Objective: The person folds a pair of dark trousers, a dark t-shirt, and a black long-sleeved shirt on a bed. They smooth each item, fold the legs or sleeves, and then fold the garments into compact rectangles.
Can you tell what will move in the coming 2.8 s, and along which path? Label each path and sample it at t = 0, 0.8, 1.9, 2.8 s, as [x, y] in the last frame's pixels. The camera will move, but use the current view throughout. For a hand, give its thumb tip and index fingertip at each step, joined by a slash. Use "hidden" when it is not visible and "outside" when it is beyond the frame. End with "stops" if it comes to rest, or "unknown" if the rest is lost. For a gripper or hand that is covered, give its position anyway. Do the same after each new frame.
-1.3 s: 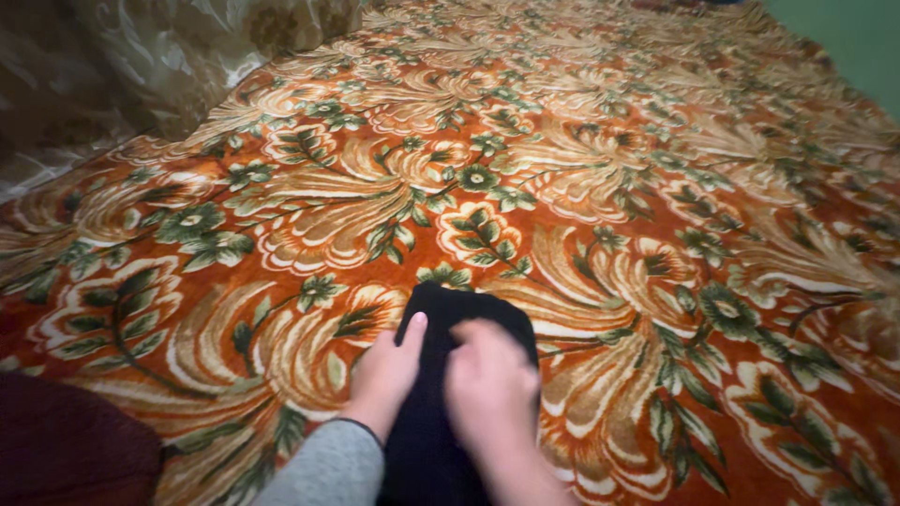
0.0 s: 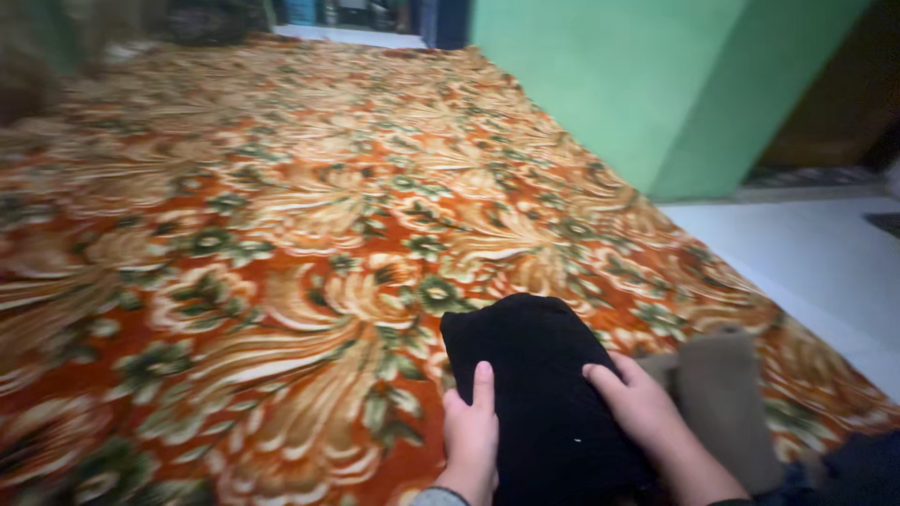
folded black garment: [544, 401] [556, 421] hidden hidden
left hand: [479, 368]/[468, 386] [521, 383]/[489, 388] unknown
right hand: [587, 368]/[588, 357] [535, 393]/[552, 348] unknown

